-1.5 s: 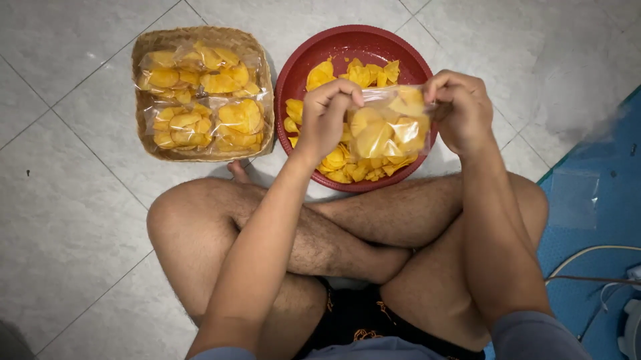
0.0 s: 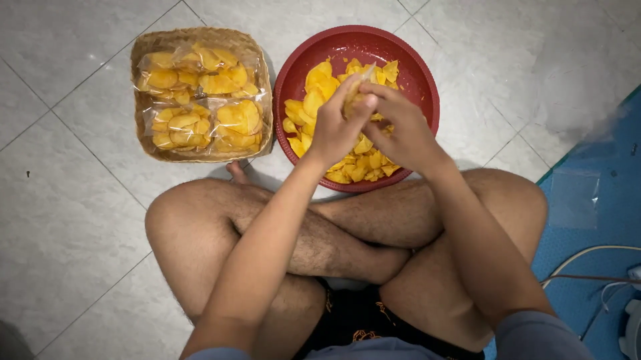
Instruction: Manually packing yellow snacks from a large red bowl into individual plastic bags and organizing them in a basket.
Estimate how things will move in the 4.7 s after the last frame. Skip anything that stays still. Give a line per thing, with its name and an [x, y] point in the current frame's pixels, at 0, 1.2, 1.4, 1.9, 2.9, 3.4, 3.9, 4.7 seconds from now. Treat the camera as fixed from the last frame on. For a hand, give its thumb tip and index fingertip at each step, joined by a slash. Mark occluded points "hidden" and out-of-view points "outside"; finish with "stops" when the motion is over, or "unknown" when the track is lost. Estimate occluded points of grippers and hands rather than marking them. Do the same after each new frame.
clear bag filled with yellow chips: [359, 98] [344, 119] [275, 70] [232, 113] stops
left hand: [383, 97]/[366, 73] [344, 118]/[343, 96] [268, 54]/[252, 30] [220, 94]/[198, 98] [201, 75]/[164, 68] [302, 226]/[307, 212] [188, 203]/[174, 154] [239, 161]/[234, 160]
right hand: [358, 121]/[356, 104] [387, 125]/[379, 116] [389, 124]/[386, 116] [389, 132]/[389, 118] [386, 137]/[387, 117] [388, 123]/[387, 104] [374, 161]/[368, 142] [349, 194]/[349, 190]

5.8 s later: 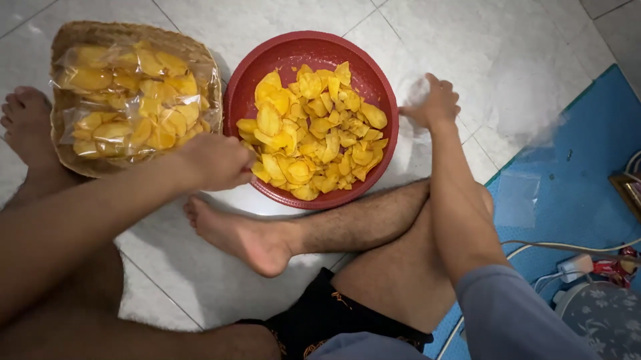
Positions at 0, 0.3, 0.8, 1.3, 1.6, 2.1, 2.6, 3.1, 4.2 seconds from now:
clear plastic bag: [416, 112] [415, 111] [415, 121] [419, 109] [419, 107] [413, 99] [333, 156] [304, 166] [292, 159]
left hand: [247, 176]/[232, 175] [245, 178]/[235, 173] [247, 177]/[241, 171] [245, 175]/[242, 170] [245, 176]/[240, 170] [250, 177]/[246, 174] [306, 175]/[293, 105] [290, 150]/[297, 137] [292, 132]/[304, 140]
right hand: [398, 109]/[428, 79] [397, 113]/[428, 90] [416, 108]/[423, 107] [436, 98]/[430, 89] [420, 99]/[420, 102] [423, 75]/[423, 88] [329, 121]/[324, 145] [322, 128]/[320, 127] [291, 153]/[295, 149]

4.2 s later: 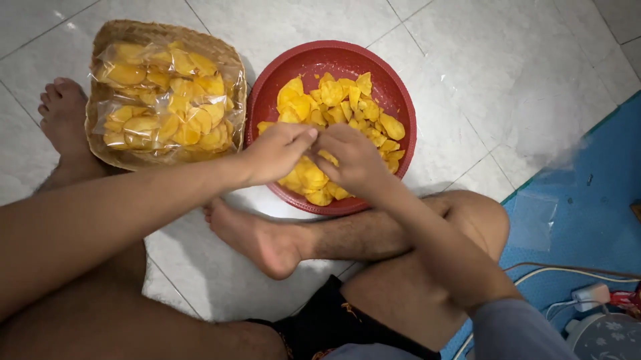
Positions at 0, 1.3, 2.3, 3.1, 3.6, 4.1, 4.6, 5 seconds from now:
clear plastic bag: [312, 160] [313, 171] [318, 184] [314, 189] [315, 181] [300, 146] [299, 133] [297, 130]
left hand: [315, 134]/[324, 142] [326, 184]/[328, 145] [325, 168]/[330, 178] [321, 170]/[337, 168] [294, 198]/[340, 152] [272, 162]/[299, 108] [275, 165]/[287, 99] [276, 163]/[282, 97]
right hand: [312, 154]/[316, 150] [316, 179]/[298, 175] [306, 205]/[291, 191] [306, 219]/[288, 187] [315, 195]/[295, 165] [356, 134]/[340, 115] [309, 167]/[327, 140] [325, 150]/[329, 149]

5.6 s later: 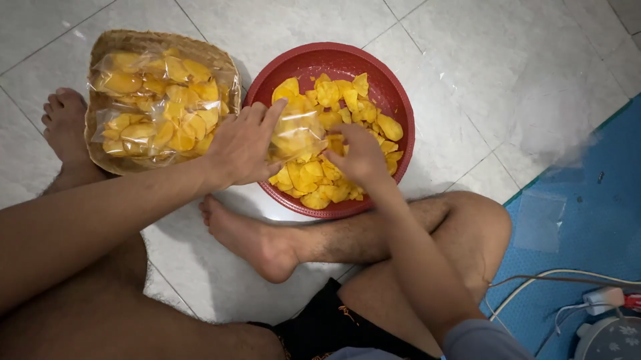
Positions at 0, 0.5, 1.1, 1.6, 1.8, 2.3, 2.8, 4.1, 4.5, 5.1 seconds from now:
left hand: [276, 165]/[280, 100] [276, 165]/[282, 98] [278, 168]/[296, 108] [282, 163]/[290, 103] stops
right hand: [328, 153]/[332, 133] [358, 112]/[356, 108] [309, 151]/[302, 132] [336, 144]/[343, 118] [329, 178]/[334, 150] [328, 153]/[329, 145] [334, 152]/[333, 142] [322, 131]/[319, 125] [325, 168]/[333, 134] [324, 153]/[328, 146]

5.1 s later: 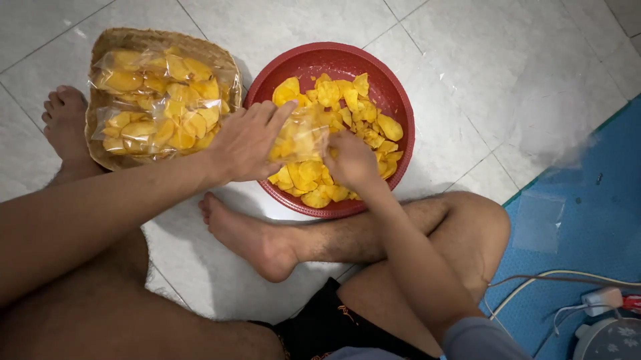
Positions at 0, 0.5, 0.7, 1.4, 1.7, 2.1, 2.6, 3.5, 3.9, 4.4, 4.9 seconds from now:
clear plastic bag: [299, 135] [299, 135] [298, 136] [308, 160] [308, 161] [304, 162] [308, 165] [308, 151] [309, 142] [308, 148] [305, 141]
left hand: [278, 161]/[292, 101] [279, 162]/[293, 103] [277, 163]/[291, 103] [304, 183]/[311, 118] [302, 184]/[313, 132] [301, 177]/[303, 150] [297, 168]/[307, 158] [300, 178]/[312, 157] [296, 164]/[304, 147] [300, 179]/[311, 141] [290, 172]/[297, 141]
right hand: [326, 151]/[329, 144] [342, 130]/[344, 120] [346, 117]/[344, 108] [321, 143]/[314, 141] [313, 149]/[311, 142] [312, 156]/[309, 148] [321, 148]/[308, 145] [334, 161]/[326, 151] [354, 123]/[352, 109] [328, 161]/[324, 129] [339, 140]/[339, 141]

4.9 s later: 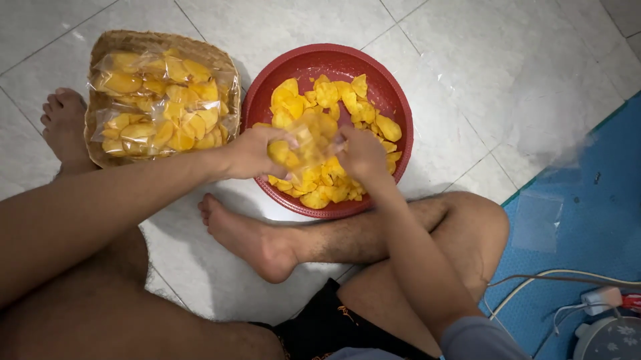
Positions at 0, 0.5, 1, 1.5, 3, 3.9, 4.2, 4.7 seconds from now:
clear plastic bag: [303, 146] [303, 146] [308, 149] [310, 149] [299, 145] [294, 156] [294, 158] [292, 161]
left hand: [288, 177]/[295, 146] [289, 175]/[295, 149] [291, 175]/[299, 150] [288, 171]/[297, 148] [278, 167]/[283, 142] [287, 176]/[293, 151] [285, 173]/[290, 153] [287, 170]/[291, 156]
right hand: [337, 144]/[337, 145] [342, 125]/[347, 118] [357, 119]/[354, 116] [394, 134]/[406, 118] [367, 137]/[366, 132] [304, 151]/[301, 145] [307, 151]/[294, 145] [304, 153]/[300, 147]

